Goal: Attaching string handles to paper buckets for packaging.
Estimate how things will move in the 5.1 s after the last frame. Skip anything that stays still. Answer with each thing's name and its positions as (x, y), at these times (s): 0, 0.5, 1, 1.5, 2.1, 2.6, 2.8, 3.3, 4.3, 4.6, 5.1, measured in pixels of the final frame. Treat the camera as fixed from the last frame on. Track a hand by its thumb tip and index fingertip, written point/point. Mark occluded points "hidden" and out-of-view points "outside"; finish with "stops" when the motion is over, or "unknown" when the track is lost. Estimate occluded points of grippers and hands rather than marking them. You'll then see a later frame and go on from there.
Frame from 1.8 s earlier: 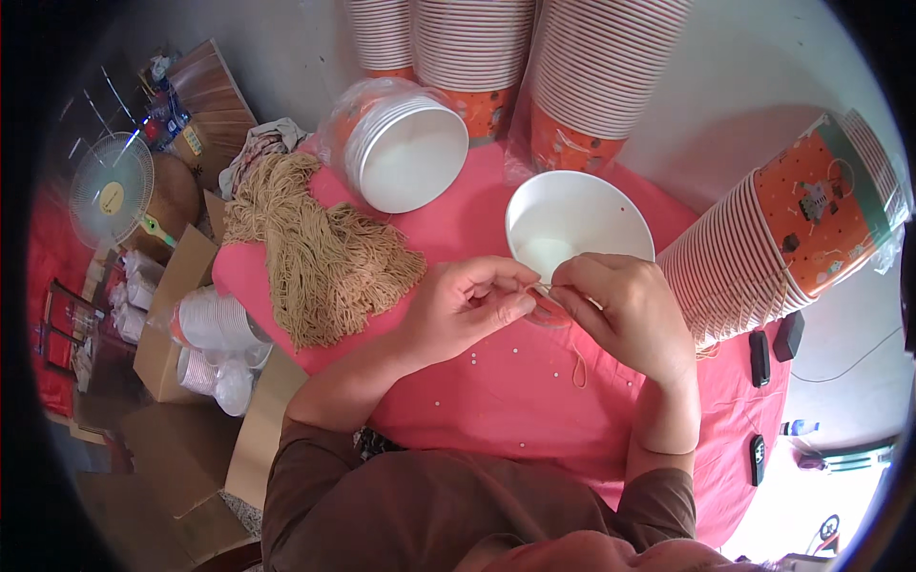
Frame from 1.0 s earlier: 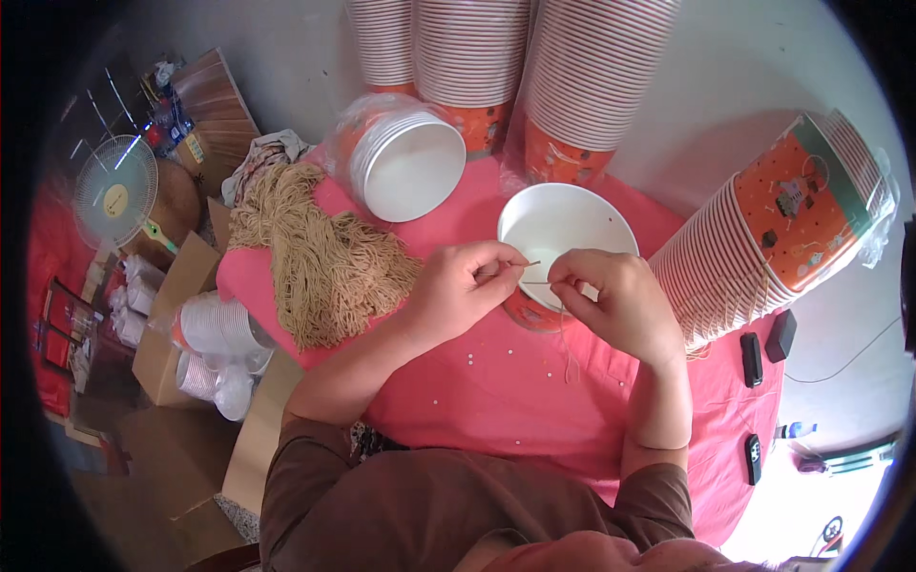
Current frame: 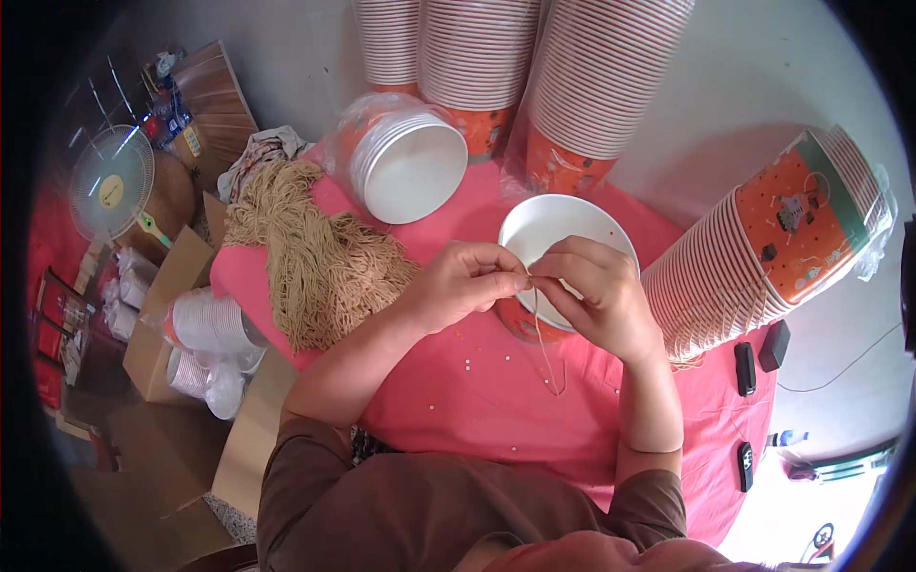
tan string handle: (540, 329) (554, 311) (541, 332) (534, 335) (532, 338) (530, 339) (530, 339) (522, 341) (533, 329) stops
right hand: (541, 282)/(541, 271) (568, 266)/(579, 260) (541, 286)/(549, 282) (537, 289)/(545, 285) (534, 286)/(538, 291) (533, 289)/(531, 296) (529, 286)/(533, 293) (515, 298)/(529, 285) (531, 289)/(534, 280) (538, 283)/(538, 276) (535, 290)/(539, 278)

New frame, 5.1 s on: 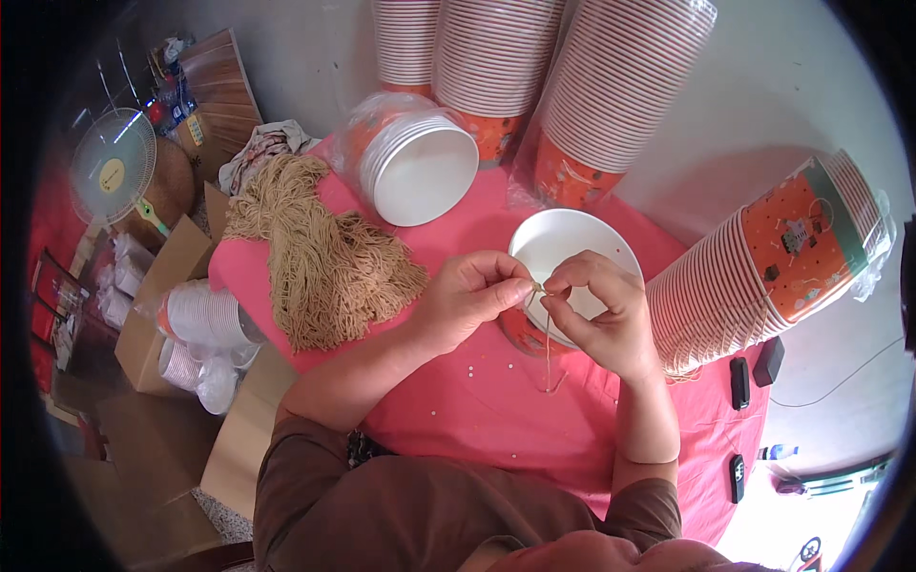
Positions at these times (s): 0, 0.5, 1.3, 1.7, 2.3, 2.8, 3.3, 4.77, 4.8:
orange Halloween paper bucket: (572, 277) (572, 277) (572, 277) (572, 277) (572, 277) (572, 277) (570, 281) (550, 245) (550, 245)
tan string handle: (547, 339) (546, 340) (546, 331) (550, 328) (545, 340) (602, 266) (603, 260) (632, 255) (633, 255)
left hand: (520, 284)/(531, 288) (524, 293)/(532, 290) (528, 296)/(532, 291) (526, 294)/(531, 285) (526, 298)/(529, 288) (518, 301)/(518, 296) (515, 302)/(519, 286) (522, 311)/(525, 325) (520, 305)/(524, 321)
right hand: (545, 300)/(551, 289) (549, 298)/(553, 291) (565, 294)/(573, 291) (564, 295)/(573, 291) (541, 308)/(550, 294) (621, 269)/(632, 260) (632, 252)/(639, 249) (669, 234)/(664, 224) (672, 234)/(666, 223)

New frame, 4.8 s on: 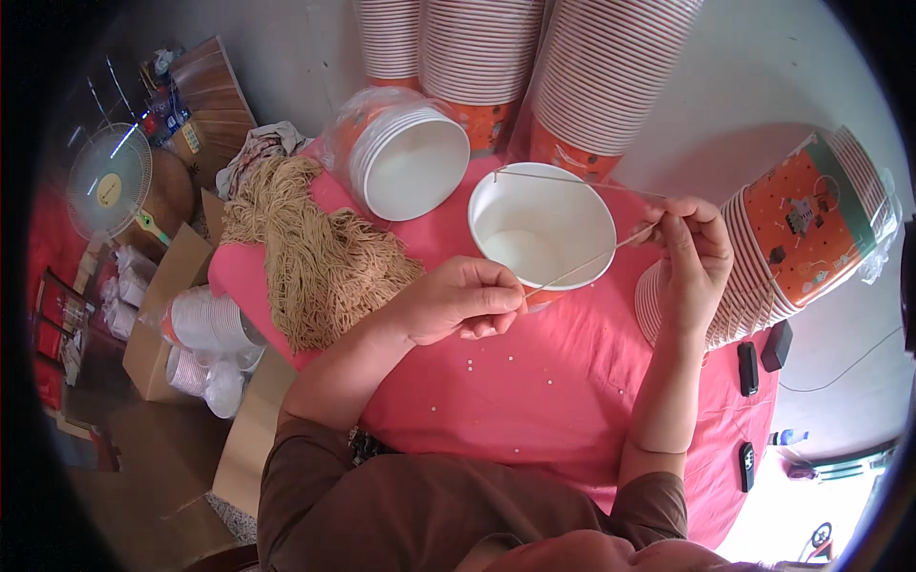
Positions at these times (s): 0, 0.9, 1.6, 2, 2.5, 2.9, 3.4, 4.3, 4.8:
orange Halloween paper bucket: (542, 233) (539, 224) (542, 232) (549, 226) (575, 217) (579, 219) (572, 221) (567, 243) (560, 252)
tan string handle: (630, 240) (500, 246) (535, 221) (516, 226) (548, 219) (558, 224) (551, 223) (567, 240) (568, 241)
left hand: (515, 297)/(520, 313) (528, 312)/(525, 310) (511, 276)/(506, 250) (520, 290)/(529, 273) (508, 295)/(521, 284) (509, 300)/(524, 287) (509, 292)/(523, 280) (517, 291)/(510, 284) (516, 279)/(523, 271)
right hand: (670, 217)/(664, 205) (541, 306)/(531, 293) (588, 255)/(588, 247) (559, 274)/(562, 269) (565, 291)/(571, 283) (561, 297)/(568, 289) (563, 318)/(552, 301) (545, 305)/(539, 290) (563, 286)/(562, 264)

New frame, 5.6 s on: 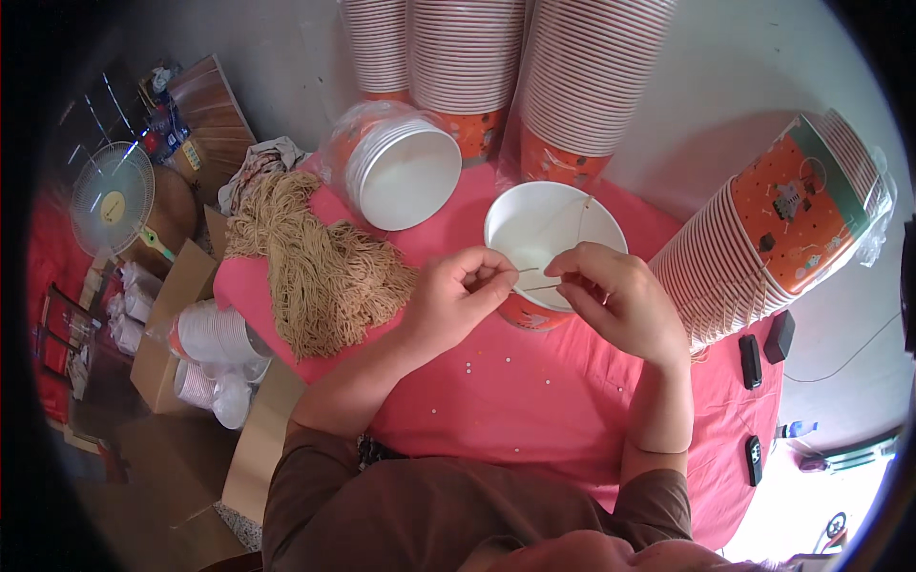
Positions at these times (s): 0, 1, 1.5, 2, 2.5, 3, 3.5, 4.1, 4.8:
tan string handle: (561, 272) (548, 252) (533, 282) (524, 279) (525, 286) (526, 289) (519, 292) (520, 288) (533, 277)
left hand: (510, 279)/(510, 275) (515, 287)/(521, 284) (514, 290)/(522, 290) (513, 289)/(519, 286) (511, 300)/(510, 294) (512, 295)/(513, 284) (502, 284)/(504, 284) (497, 278)/(507, 288) (499, 282)/(501, 280)
right hand: (563, 287)/(554, 272) (543, 282)/(542, 273) (544, 288)/(541, 280) (529, 283)/(528, 279) (528, 287)/(531, 292) (527, 285)/(530, 299) (526, 298)/(526, 286) (525, 295)/(522, 284) (544, 282)/(550, 273)

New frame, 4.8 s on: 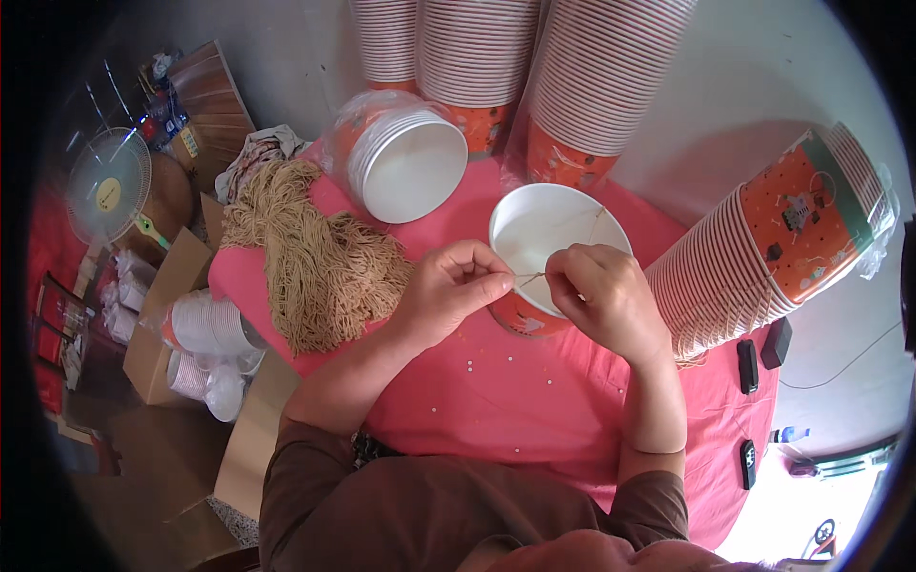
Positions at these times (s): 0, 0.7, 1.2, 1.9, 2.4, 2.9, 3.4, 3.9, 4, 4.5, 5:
orange Halloween paper bucket: (557, 253) (557, 253) (557, 253) (555, 261) (558, 260) (547, 252) (579, 286) hidden hidden (825, 184) (806, 212)
tan string handle: (541, 276) (534, 282) (530, 281) (598, 251) (604, 250) (604, 246) hidden hidden hidden (830, 252) (830, 252)
left hand: (506, 280)/(508, 278) (515, 291)/(517, 273) (508, 294)/(507, 282) (507, 305)/(506, 297) (497, 311)/(509, 268) (482, 260)/(476, 236) (475, 229)/(483, 224) (478, 236)/(485, 237) (481, 236)/(486, 239) (478, 240)/(483, 241) (478, 244)/(484, 245)
right hand: (552, 282)/(559, 273) (543, 294)/(544, 284) (546, 295)/(544, 282) (635, 231)/(643, 226) (636, 236)/(643, 230) (636, 279)/(642, 246) (628, 339)/(640, 250) unknown

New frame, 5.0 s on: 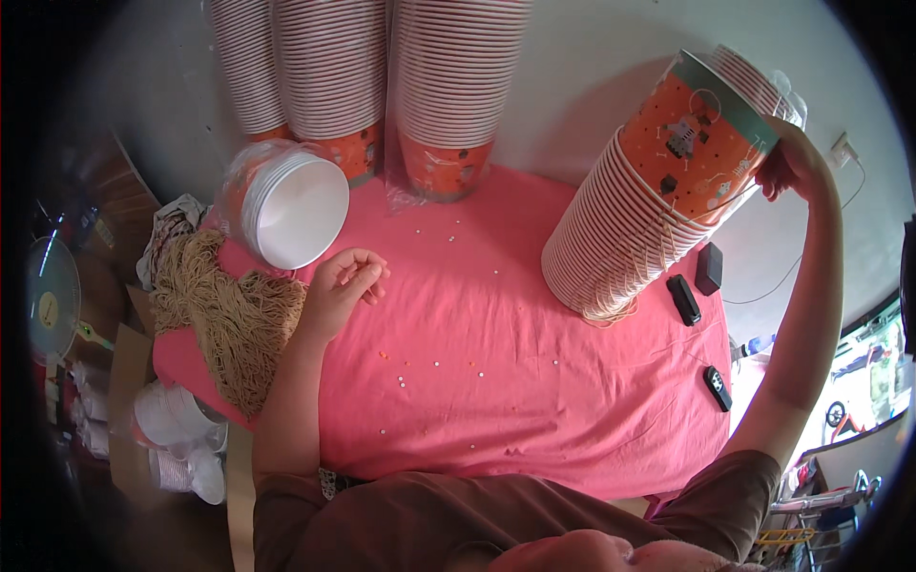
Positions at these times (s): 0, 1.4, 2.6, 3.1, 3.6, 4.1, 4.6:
orange Halloween paper bucket: (302, 213) (340, 217) (383, 209) (417, 238) (425, 249) (436, 267) (439, 270)
short plastic-wrapped stack of buckets: (281, 200) (298, 204) (294, 212) (302, 209) stops
left hand: (375, 266)/(381, 265) (311, 245)/(302, 224) (331, 244)/(306, 200) (426, 304)/(363, 216) (422, 304)/(368, 219) (427, 318)/(378, 225) (416, 329)/(386, 230)
right hand: (760, 110)/(754, 154) (597, 221)/(596, 199) (439, 247)/(434, 240) (437, 237)/(427, 241) (450, 288)/(437, 277) (445, 307)/(430, 276) (467, 320)/(458, 301)

